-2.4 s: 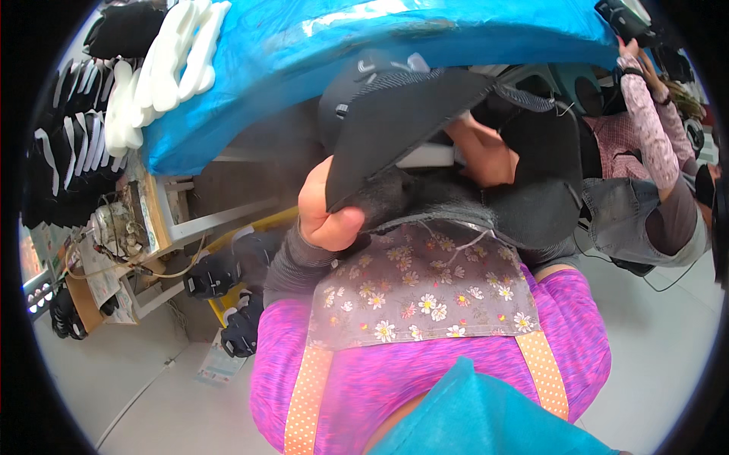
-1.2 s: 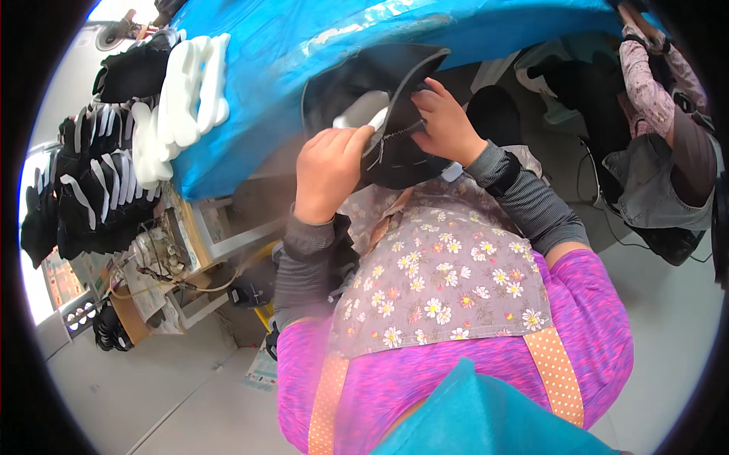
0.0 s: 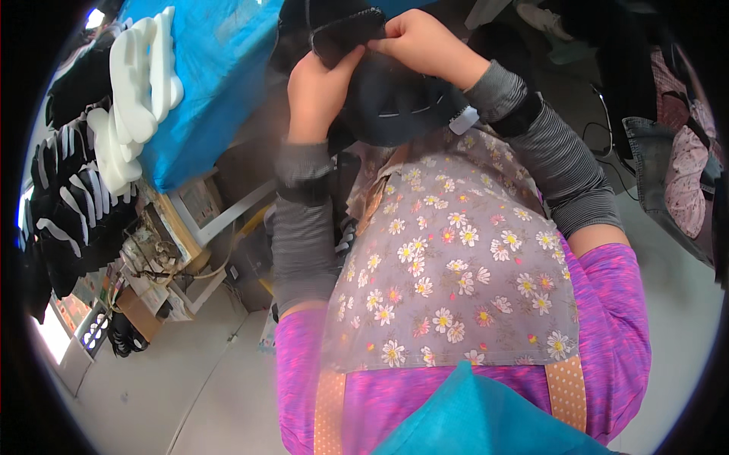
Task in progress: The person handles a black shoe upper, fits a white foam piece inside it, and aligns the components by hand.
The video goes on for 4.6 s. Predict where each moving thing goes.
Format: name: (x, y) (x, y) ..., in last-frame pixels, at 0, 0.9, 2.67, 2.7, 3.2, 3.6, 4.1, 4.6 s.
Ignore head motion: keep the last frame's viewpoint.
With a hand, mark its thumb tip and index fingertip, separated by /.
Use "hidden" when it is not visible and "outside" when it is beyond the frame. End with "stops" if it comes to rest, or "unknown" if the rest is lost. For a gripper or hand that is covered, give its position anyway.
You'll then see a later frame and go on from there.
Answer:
left hand: (365, 54)/(349, 51) (365, 57)/(357, 53) (363, 58)/(362, 50) (363, 58)/(363, 50) (360, 51)/(359, 41) (371, 48)/(371, 43) (369, 49)/(368, 46) (365, 54)/(363, 49)

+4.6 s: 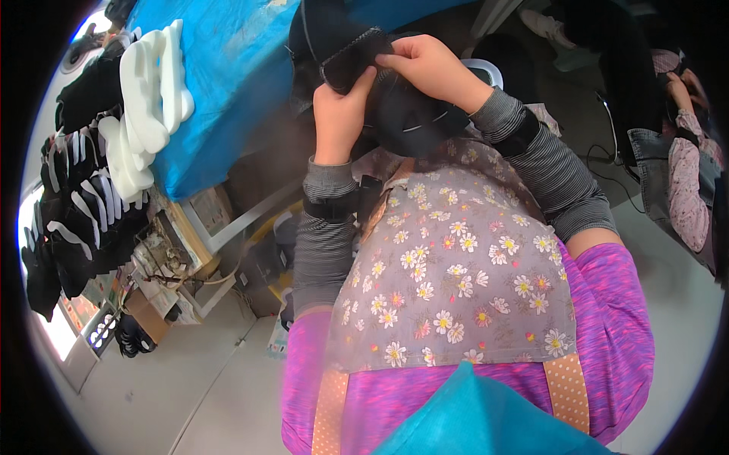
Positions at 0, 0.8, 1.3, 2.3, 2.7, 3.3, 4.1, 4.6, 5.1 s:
black shoe upper: (382, 82) (380, 77) (382, 77) (379, 77) (381, 77) (368, 76) (359, 80) (366, 96) (372, 91)
left hand: (371, 70)/(370, 64) (372, 67)/(372, 57) (373, 72)/(371, 60) (372, 70)/(369, 65) (370, 87)/(375, 72) (337, 99)/(340, 92) (301, 68)/(301, 90) (274, 114)/(284, 98) (315, 94)/(318, 90)
right hand: (378, 61)/(392, 68) (380, 60)/(395, 64) (379, 64)/(394, 66) (410, 43)/(428, 4) (454, 76)/(435, 73) (425, 83)/(404, 75) (430, 82)/(411, 72) (431, 80)/(407, 81) (417, 105)/(394, 88)

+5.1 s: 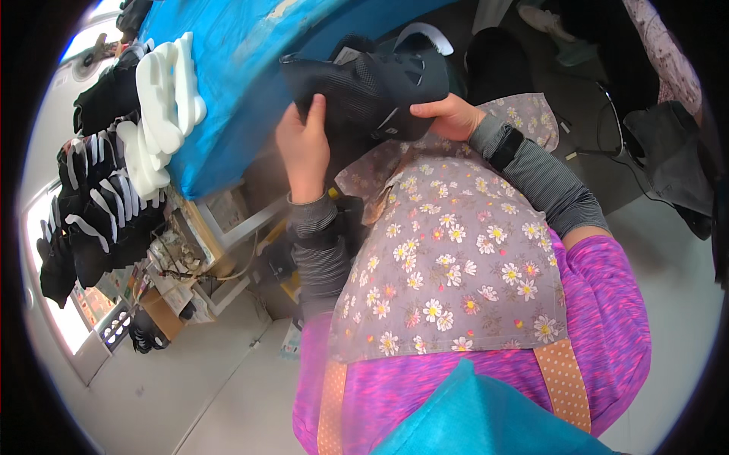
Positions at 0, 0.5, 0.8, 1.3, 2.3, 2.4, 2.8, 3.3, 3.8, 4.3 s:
black shoe upper: (370, 93) (386, 78) (396, 81) (396, 78) (401, 80) (404, 83) (402, 79) stops
left hand: (317, 97)/(321, 95) (352, 22)/(337, 39) (360, 50)/(358, 51) (360, 38)/(346, 50) (365, 49)/(358, 50) (366, 55)/(365, 52) (365, 49)/(358, 52) (366, 38)/(353, 47) (367, 52)/(363, 50) (373, 49)/(368, 48)
right hand: (413, 106)/(392, 91) (413, 86)/(396, 77) (413, 89)/(395, 78) (413, 93)/(395, 79) (419, 84)/(398, 80) (420, 85)/(400, 82) (420, 82)/(400, 84) (421, 77)/(398, 75) stops

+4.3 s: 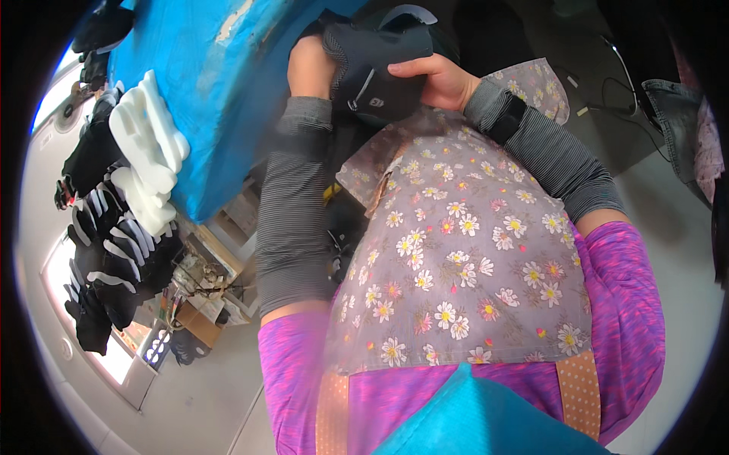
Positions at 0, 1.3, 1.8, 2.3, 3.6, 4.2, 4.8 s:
black shoe upper: (374, 66) (382, 65) (358, 66) (350, 89) (354, 93) (350, 96) (369, 84)
left hand: (338, 40)/(333, 39) (344, 43)/(342, 43) (287, 34)/(295, 52) (275, 90)/(306, 86) (310, 115)/(324, 116) (291, 94)/(284, 88) (308, 36)/(302, 53)
right hand: (393, 65)/(373, 65) (392, 89)/(376, 76) (390, 71)/(371, 62) (392, 67)/(374, 63) (393, 62)/(375, 65) stops

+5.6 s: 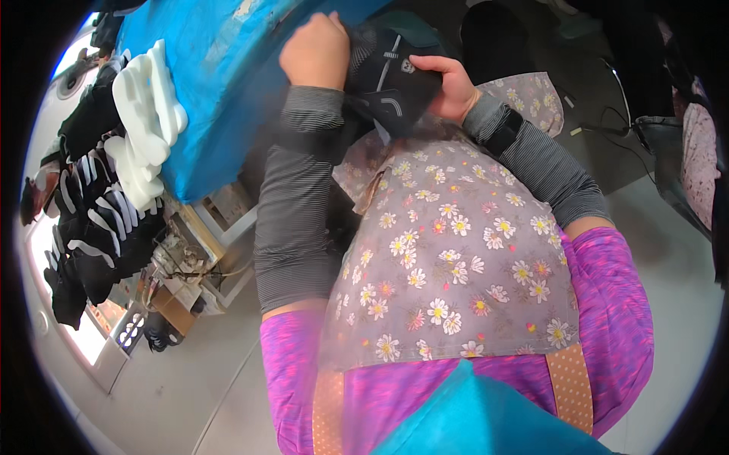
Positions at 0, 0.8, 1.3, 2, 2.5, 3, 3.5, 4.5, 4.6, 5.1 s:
black shoe upper: (382, 77) (374, 75) (385, 79) (387, 82) (383, 77) (384, 80) (378, 74) (373, 75) (374, 68) (356, 68)
left hand: (337, 15)/(323, 33) (326, 14)/(322, 30) (345, 20)/(345, 36) (340, 19)/(342, 34) (324, 20)/(329, 36) (334, 25)/(342, 39) (318, 23)/(324, 38) (301, 41)/(312, 48) (301, 43)/(310, 51) (291, 40)/(288, 47)
right hand: (413, 57)/(393, 62) (410, 63)/(390, 67) (412, 72)/(393, 74) (413, 73)/(397, 74) (414, 60)/(392, 67) (411, 70)/(395, 78) (406, 60)/(388, 67) (398, 85)/(378, 81) (391, 94)/(381, 89) (399, 79)/(385, 77)

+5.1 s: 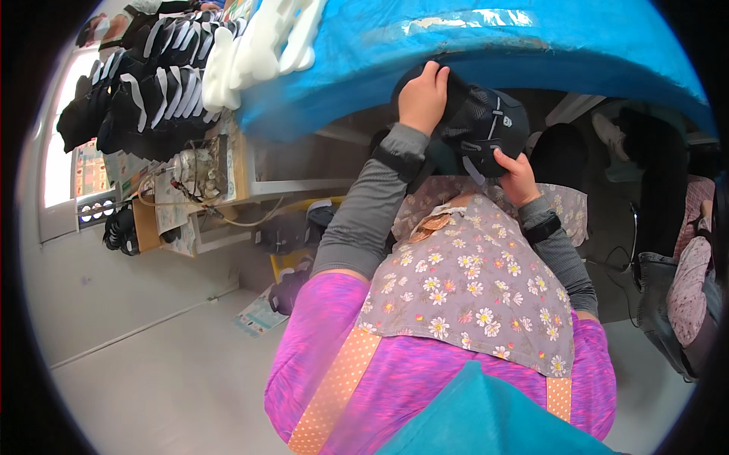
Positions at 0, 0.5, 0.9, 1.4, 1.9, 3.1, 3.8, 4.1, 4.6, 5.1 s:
black shoe upper: (476, 123) (478, 126) (482, 122) (479, 122) (477, 133) (501, 136) (496, 141) (494, 140) (492, 149) (491, 155)
left hand: (448, 71)/(439, 74) (446, 130)/(439, 145) (473, 111)/(471, 101) (455, 137)/(456, 127) (462, 110)/(460, 104) (503, 87)/(494, 82) (501, 83)/(474, 83) (500, 84)/(489, 83) (501, 83)/(472, 85) (491, 97)/(475, 96)
right hand: (498, 150)/(488, 142) (507, 148)/(494, 136) (508, 148)/(499, 138) (510, 148)/(500, 138) (517, 152)/(499, 140) (527, 150)/(515, 136) (526, 139)/(505, 134) stops

